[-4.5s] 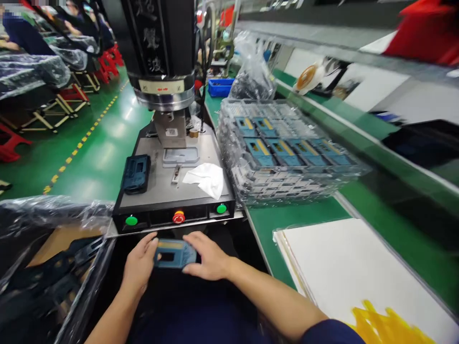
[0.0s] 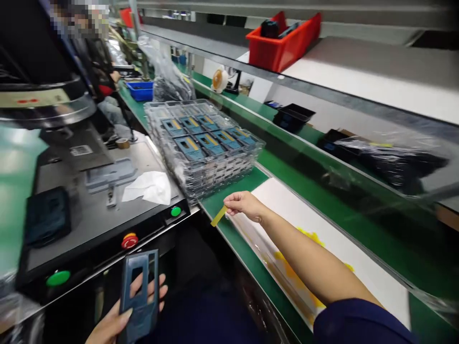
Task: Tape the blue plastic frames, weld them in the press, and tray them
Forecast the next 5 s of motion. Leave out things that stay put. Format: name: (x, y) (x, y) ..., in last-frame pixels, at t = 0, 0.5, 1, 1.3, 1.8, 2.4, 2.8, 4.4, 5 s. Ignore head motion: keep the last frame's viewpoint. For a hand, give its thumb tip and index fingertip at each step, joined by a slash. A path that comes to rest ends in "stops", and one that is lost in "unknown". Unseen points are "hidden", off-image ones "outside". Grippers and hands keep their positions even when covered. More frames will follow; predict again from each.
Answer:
blue plastic frame: hidden (130, 295) (131, 296) (135, 288) (134, 284) (137, 284) (129, 282) (107, 171) (112, 170)
yellow tape strip: (219, 216) (156, 246) (147, 248) (131, 265) (117, 285) (123, 283) (119, 285) (107, 175) (103, 176)
right hand: (221, 204)/(226, 204) (166, 231)/(167, 229) (165, 236)/(163, 236) (159, 269)/(140, 272) (143, 303)/(125, 303) (140, 303)/(128, 310) (142, 314)/(132, 268) (119, 172)/(113, 164) (146, 217)/(157, 223)

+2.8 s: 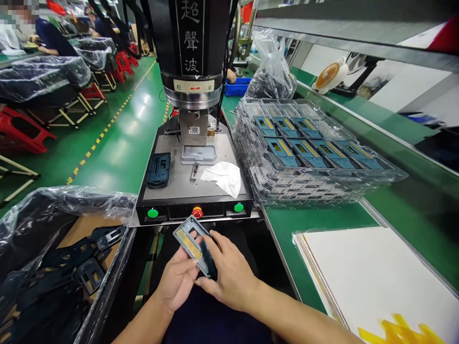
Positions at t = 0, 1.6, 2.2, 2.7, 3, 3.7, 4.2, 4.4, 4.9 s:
blue plastic frame: (196, 247) (197, 151) (200, 151) (200, 151) (200, 151) (200, 151) (200, 150) stops
yellow tape strip: (190, 245) (195, 155) (195, 154) (195, 154) hidden hidden hidden (195, 151) (196, 150)
left hand: (198, 256)/(191, 227) (164, 247)/(168, 239) (167, 231)/(158, 213) (169, 230)/(159, 215) unknown
right hand: (201, 279)/(203, 238) (204, 155)/(202, 147) (218, 201)/(223, 211) (232, 210)/(234, 219) (232, 211)/(235, 222) (230, 204)/(234, 213) (207, 159)/(208, 159) (203, 156)/(206, 154) (205, 153)/(208, 148)

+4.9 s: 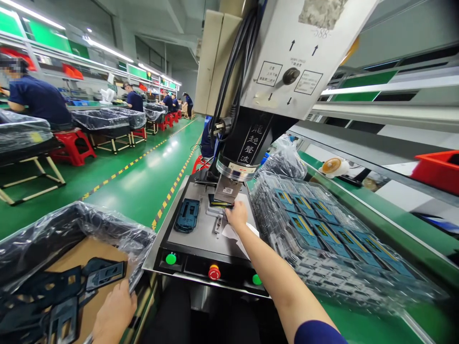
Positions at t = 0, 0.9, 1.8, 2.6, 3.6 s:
blue plastic frame: (222, 202) (237, 247) (209, 322) (207, 322) (213, 309)
yellow tape strip: (220, 204) (235, 248) (211, 310) (207, 307) (212, 321)
left hand: (131, 291)/(129, 293) (147, 284)/(140, 275) (204, 304)/(198, 295) (197, 291)/(194, 283) (192, 319)/(202, 322)
right hand: (228, 208)/(231, 205) (248, 253)/(246, 250) (222, 307)/(221, 303) (227, 307)/(220, 302) (234, 340)/(226, 342)

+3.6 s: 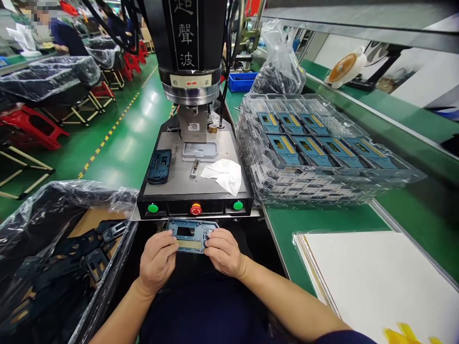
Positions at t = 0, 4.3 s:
blue plastic frame: (192, 236) (337, 124)
yellow tape strip: (189, 245) (342, 123)
left hand: (173, 247)/(179, 248) (195, 259)/(194, 243)
right hand: (210, 252)/(201, 255) (312, 231)/(306, 225)

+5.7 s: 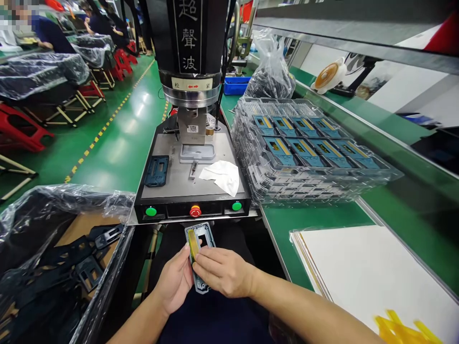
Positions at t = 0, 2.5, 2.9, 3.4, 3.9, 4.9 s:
blue plastic frame: (202, 254) hidden (199, 150) stops
yellow tape strip: (193, 246) hidden (194, 153) (194, 153) hidden hidden
left hand: (191, 244)/(200, 239) (129, 250)/(119, 243) (144, 242)/(133, 231) (170, 231)/(160, 217) unknown

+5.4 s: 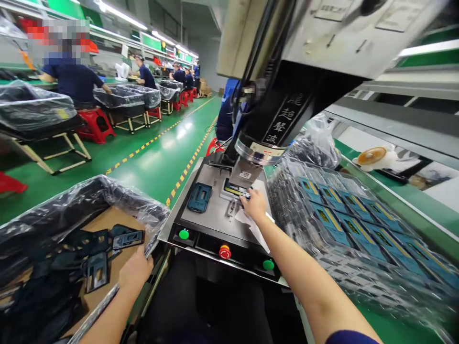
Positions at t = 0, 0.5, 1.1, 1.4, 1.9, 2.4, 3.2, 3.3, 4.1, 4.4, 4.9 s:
blue plastic frame: (237, 189) (236, 188) (223, 236) (215, 266) (203, 309) (208, 300) (209, 286) (210, 285) (208, 284) (214, 286) (212, 286)
yellow tape strip: (235, 192) (233, 191) (223, 235) (220, 249) (216, 270) (212, 289) (216, 295) stops
left hand: (150, 254)/(147, 250) (148, 255)/(145, 252) (157, 254)/(150, 243) (207, 276)/(206, 263) (198, 296)/(204, 289) (192, 290)/(193, 274) (209, 285)/(203, 283) (210, 289)/(201, 280) (208, 289)/(188, 258) (216, 307)/(206, 265) (214, 301)/(206, 265)
right hand: (242, 196)/(245, 192) (239, 193)/(240, 195) (232, 250)/(232, 247) (215, 291)/(212, 294) (205, 324)/(204, 323) (223, 293)/(214, 292) (230, 290)/(232, 297) (229, 292)/(235, 300) (231, 286)/(227, 301) (236, 287)/(230, 302) (234, 289)/(229, 302)

